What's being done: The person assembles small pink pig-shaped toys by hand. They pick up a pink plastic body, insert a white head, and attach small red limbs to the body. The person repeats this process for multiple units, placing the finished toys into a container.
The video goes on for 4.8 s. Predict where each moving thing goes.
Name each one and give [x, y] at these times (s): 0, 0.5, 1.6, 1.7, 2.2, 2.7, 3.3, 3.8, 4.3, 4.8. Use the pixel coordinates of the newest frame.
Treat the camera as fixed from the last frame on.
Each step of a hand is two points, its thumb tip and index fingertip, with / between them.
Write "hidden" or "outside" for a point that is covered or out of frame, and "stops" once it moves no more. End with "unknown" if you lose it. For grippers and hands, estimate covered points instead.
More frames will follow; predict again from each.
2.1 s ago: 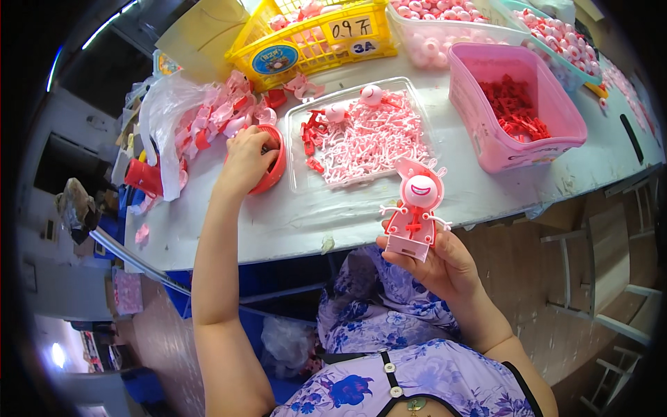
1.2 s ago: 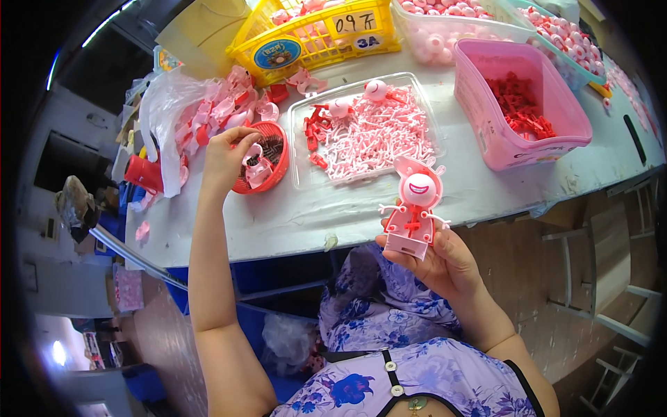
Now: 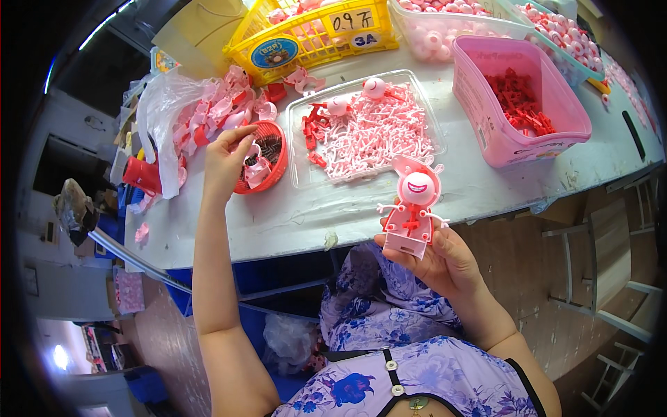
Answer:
pig toy front half with inner face and arms: hidden hidden hidden [412, 207] [388, 210] [388, 211] [389, 214] [386, 212] [397, 203] [403, 201]
small dark metal spring: [256, 126] [258, 131] [262, 137] [259, 136] [362, 214] [385, 229] [390, 228] [383, 229] [393, 218] [401, 216]
left hand: [250, 137]/[254, 128] [251, 139]/[254, 133] [256, 139]/[253, 138] [254, 138]/[251, 136] [353, 218]/[343, 200] [375, 233]/[376, 221] [379, 236]/[381, 219] [357, 230]/[351, 203] [225, 127]/[227, 122] [255, 105]/[265, 95]

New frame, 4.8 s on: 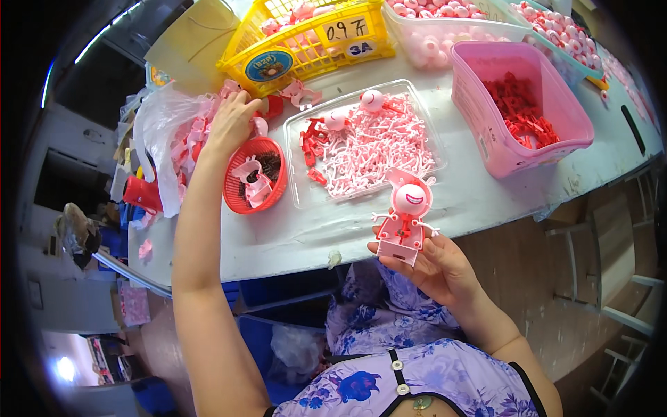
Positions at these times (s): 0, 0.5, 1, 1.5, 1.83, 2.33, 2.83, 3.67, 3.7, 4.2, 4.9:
pig toy front half with inner face and arms: [404, 218] [406, 218] [376, 230] [371, 241] [370, 245] [334, 238] [321, 237] [321, 229] [320, 230] [322, 229] [331, 234]
pink and red pig toy back shell: hidden [238, 107] [213, 233] [220, 231] [220, 235] [238, 231] [278, 236] [281, 223] [280, 224] [286, 226] [304, 230]
small dark metal spring: [402, 234] [405, 234] [375, 246] [370, 258] [369, 260] hidden hidden hidden hidden hidden hidden
left hand: [251, 120]/[260, 109] [239, 109]/[240, 96] [223, 228]/[196, 223] [225, 246]/[214, 233] [229, 245]/[214, 233] [254, 258]/[222, 237] [291, 290]/[253, 236] [283, 279]/[261, 227] [281, 278]/[260, 227] [293, 278]/[266, 224] [309, 275]/[282, 242]
right hand: [427, 238]/[393, 219] [427, 239]/[393, 220] [399, 249]/[365, 231] [391, 262]/[358, 242] [390, 264]/[358, 244] [349, 259]/[326, 234] [328, 271]/[317, 226] [321, 276]/[321, 219] [321, 276]/[322, 220] [323, 274]/[323, 217] [333, 273]/[325, 223]

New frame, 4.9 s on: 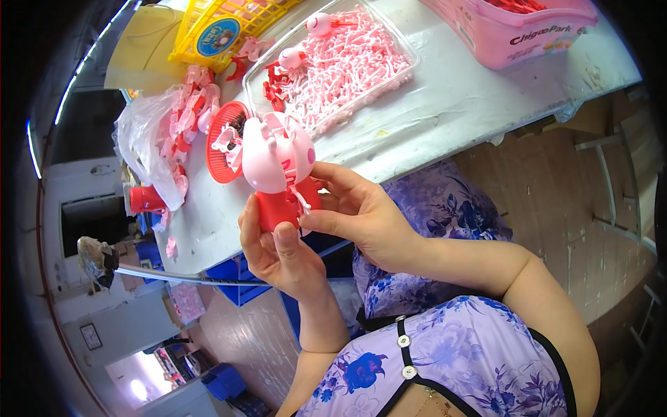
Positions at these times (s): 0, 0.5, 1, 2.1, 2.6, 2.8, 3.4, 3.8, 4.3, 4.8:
pig toy front half with inner face and arms: [298, 176] [302, 177] [307, 174] [284, 183] [288, 185] [289, 186] [327, 190] [373, 263] [423, 281] [423, 286]
pink and red pig toy back shell: [269, 180] [275, 181] [278, 178] [246, 186] [254, 192] [259, 194] [306, 192] [364, 253] [421, 273] [420, 279]
left hand: [282, 228]/[252, 199] [290, 229]/[253, 200] [294, 229]/[257, 196] [248, 247]/[239, 194] [257, 252]/[240, 197] [267, 250]/[242, 201] [331, 220]/[278, 197] [381, 285]/[351, 246] [417, 301]/[413, 268] [416, 309]/[408, 274]
right hand: [306, 220]/[293, 166] [308, 223]/[296, 169] [311, 221]/[300, 167] [294, 248]/[298, 171] [296, 253]/[298, 176] [299, 250]/[296, 177] [309, 239]/[310, 182] [391, 251]/[384, 187] [435, 281]/[423, 259] [429, 297]/[423, 268]

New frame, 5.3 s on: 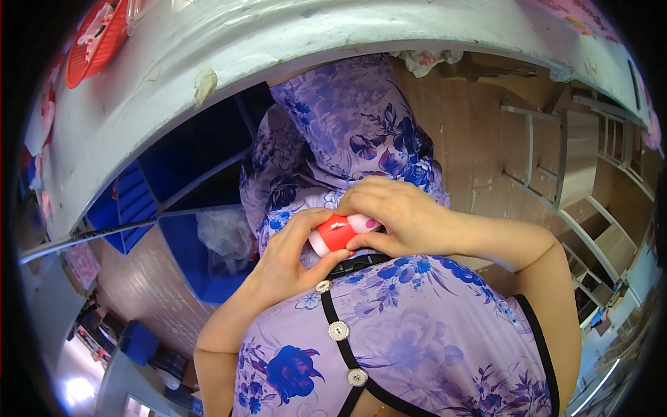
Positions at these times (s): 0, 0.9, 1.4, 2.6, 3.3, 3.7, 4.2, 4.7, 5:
pig toy front half with inner face and arms: [346, 231] [350, 236] [354, 173] [332, 211] [343, 223] [349, 227] [344, 223] [344, 210] [347, 208]
pink and red pig toy back shell: [341, 222] [345, 227] hidden [328, 204] [340, 211] [348, 214] [343, 211] [344, 200] [345, 198]
left hand: [344, 255]/[331, 215] [346, 257]/[334, 222] [335, 206]/[329, 175] [344, 240]/[335, 169] [334, 242]/[322, 206] [348, 241]/[344, 210] [342, 242]/[339, 204] [321, 222]/[320, 192] [324, 217]/[327, 188]
right hand: [355, 245]/[348, 213] [362, 244]/[355, 218] [382, 141]/[352, 123] [332, 237]/[322, 201] [367, 249]/[352, 192] [364, 250]/[351, 201] [360, 248]/[349, 198] [363, 231]/[353, 186] [365, 227]/[354, 185]

